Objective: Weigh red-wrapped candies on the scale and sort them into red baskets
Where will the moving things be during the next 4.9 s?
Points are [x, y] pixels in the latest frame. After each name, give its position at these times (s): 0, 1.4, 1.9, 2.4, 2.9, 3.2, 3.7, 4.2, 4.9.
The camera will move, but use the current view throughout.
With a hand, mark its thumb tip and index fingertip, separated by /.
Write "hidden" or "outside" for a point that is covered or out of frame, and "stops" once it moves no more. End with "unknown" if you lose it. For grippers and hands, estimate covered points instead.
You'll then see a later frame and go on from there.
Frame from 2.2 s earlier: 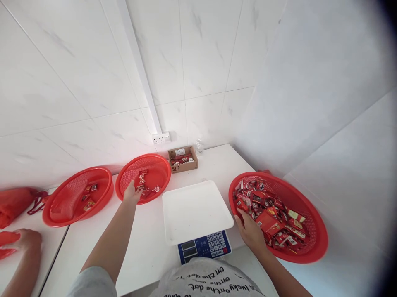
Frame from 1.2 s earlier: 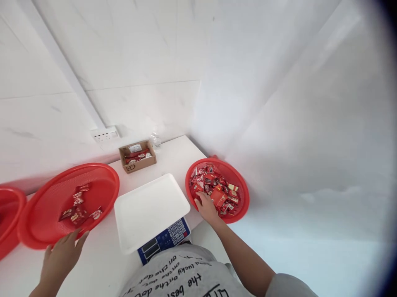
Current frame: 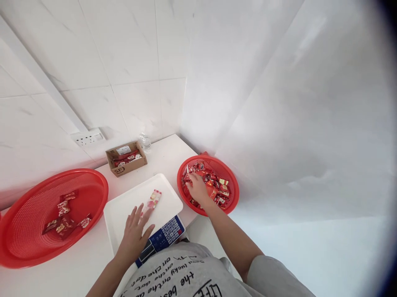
pink and white candy packet: [153, 200] [146, 209] [141, 213] [130, 218] [131, 220] [127, 223] [122, 231] hidden hidden
red and yellow snack packet: hidden [209, 177] [178, 188] [144, 199] [144, 199] [139, 205] [138, 213] [133, 215] [133, 213]
small orange-red candy packet: hidden hidden hidden [157, 218] [157, 218] [157, 218] [154, 216] [148, 220] [148, 220]
dark red and white candy: hidden hidden [186, 179] [168, 191] [156, 201] [159, 207] [158, 207] [158, 212] [179, 194]
left hand: [151, 224]/[151, 209] [148, 232]/[147, 221] [143, 234]/[141, 224] [142, 231]/[138, 216] [151, 221]/[145, 204] [151, 222]/[147, 206] [150, 234]/[148, 215] [152, 222]/[146, 204] [153, 220]/[149, 204]
right hand: [188, 182]/[187, 175] [210, 173]/[210, 170] [180, 179]/[180, 178] [165, 191]/[165, 186] [155, 203]/[152, 193] [158, 212]/[153, 204] [162, 211]/[155, 206] [162, 212]/[156, 207] [183, 199]/[179, 196]

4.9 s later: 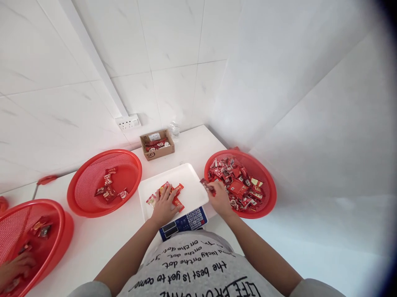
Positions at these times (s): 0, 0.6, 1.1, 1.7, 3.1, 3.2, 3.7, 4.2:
pink and white candy packet: hidden [162, 213] [166, 210] [171, 207] [165, 208] [165, 208] [176, 202] hidden
red and yellow snack packet: [163, 194] [167, 194] [169, 193] [171, 187] [166, 195] [167, 196] [171, 193] [168, 190]
left hand: [179, 204]/[177, 189] [162, 218]/[160, 199] [171, 208]/[164, 190] [166, 209]/[162, 191] [158, 215]/[162, 199] [159, 215]/[163, 198] [172, 208]/[175, 193] [175, 203]/[176, 191]
right hand: [211, 191]/[208, 187] [182, 203]/[177, 189] [179, 202]/[174, 194] [182, 187]/[179, 189] [175, 204]/[175, 191] [176, 204]/[177, 190] [181, 206]/[181, 197] [184, 202]/[181, 195]

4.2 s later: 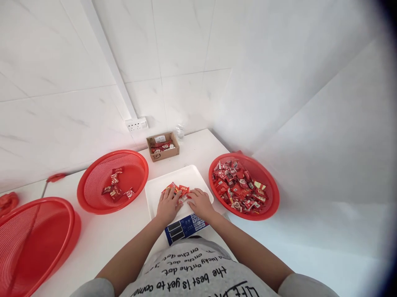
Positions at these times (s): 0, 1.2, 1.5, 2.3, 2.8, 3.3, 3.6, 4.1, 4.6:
pink and white candy packet: hidden hidden hidden [180, 208] [187, 198] [187, 198] [189, 198] [199, 204] [199, 204]
red and yellow snack packet: [174, 191] [177, 194] [175, 193] [175, 191] [175, 194] [176, 198] [177, 198] [184, 197] [189, 196]
left hand: [180, 203]/[181, 192] [179, 207]/[177, 191] [177, 199]/[175, 190] [175, 199]/[170, 188] [171, 203]/[174, 192] [176, 201]/[172, 191] [177, 202]/[173, 197] [183, 194]/[177, 190] [186, 193]/[183, 193]
right hand: [189, 202]/[186, 196] [188, 202]/[183, 192] [188, 203]/[184, 199] [179, 212]/[177, 207] [189, 202]/[186, 203] [194, 201]/[188, 202] [191, 201]/[186, 195] [189, 190]/[190, 196] [193, 188]/[190, 191]

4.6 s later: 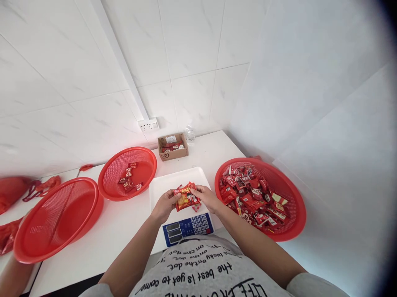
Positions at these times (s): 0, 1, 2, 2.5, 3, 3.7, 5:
pink and white candy packet: [196, 206] [196, 206] [191, 200] [191, 203] [189, 208] stops
red and yellow snack packet: [185, 197] [183, 196] [175, 196] [177, 194] [172, 195] [182, 196] [182, 196]
left hand: [182, 193]/[181, 193] [185, 195]/[186, 193] [178, 197]/[166, 186] [176, 197]/[173, 192] [187, 203]/[180, 188] [185, 198]/[178, 185] [188, 202]/[182, 185]

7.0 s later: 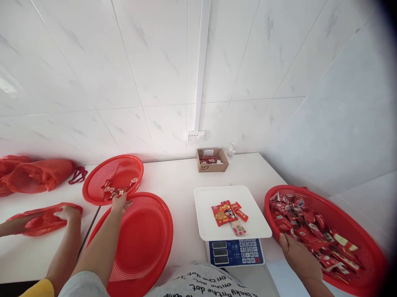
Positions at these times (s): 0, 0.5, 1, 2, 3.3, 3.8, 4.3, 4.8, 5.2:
red plastic basket: [133, 243] [138, 240] [144, 229] [170, 175] [180, 171] stops
pink and white candy packet: [238, 228] [238, 228] [238, 228] [238, 228] hidden [201, 178] [196, 178] stops
red and yellow snack packet: [223, 214] [223, 214] [223, 214] [223, 214] [223, 212] [200, 197] [179, 184] stops
small orange-red candy packet: [241, 214] [241, 214] [241, 214] [241, 214] [236, 216] [209, 193] [187, 175] stops
right hand: [280, 237]/[277, 238] [281, 237]/[278, 241] [281, 237]/[278, 240] [282, 236]/[279, 238] [284, 234]/[279, 235] [284, 233]/[278, 236] [285, 231]/[282, 222] [294, 228]/[291, 219] [309, 211]/[305, 205]

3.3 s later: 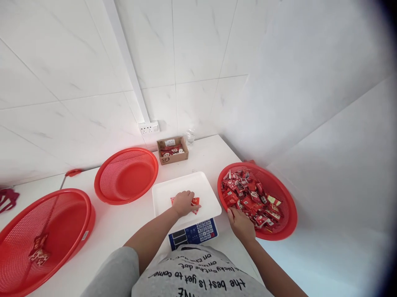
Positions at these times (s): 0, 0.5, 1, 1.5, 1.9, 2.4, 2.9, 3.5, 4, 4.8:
red and yellow snack packet: [184, 202] [160, 194] [136, 186] stops
small orange-red candy packet: [195, 202] [169, 187] [145, 173] stops
plain red snack packet: hidden hidden hidden hidden hidden [245, 192] [220, 199] [185, 209] [187, 207] [186, 203]
dark red packet with white logo: hidden hidden hidden hidden hidden hidden hidden [181, 198] [170, 198] [169, 197]
left hand: [200, 207]/[193, 201] [156, 173]/[150, 170] [168, 201]/[167, 193] [171, 212]/[170, 205] [171, 211]/[171, 204] [170, 213]/[169, 206] [173, 214]/[174, 208] [174, 217]/[174, 205] [187, 216]/[185, 199] [194, 214]/[198, 199]
right hand: [229, 210]/[228, 210] [229, 210]/[227, 211] [232, 206]/[232, 198] [238, 203]/[236, 194] [246, 186]/[246, 181] [244, 197]/[248, 186] unknown

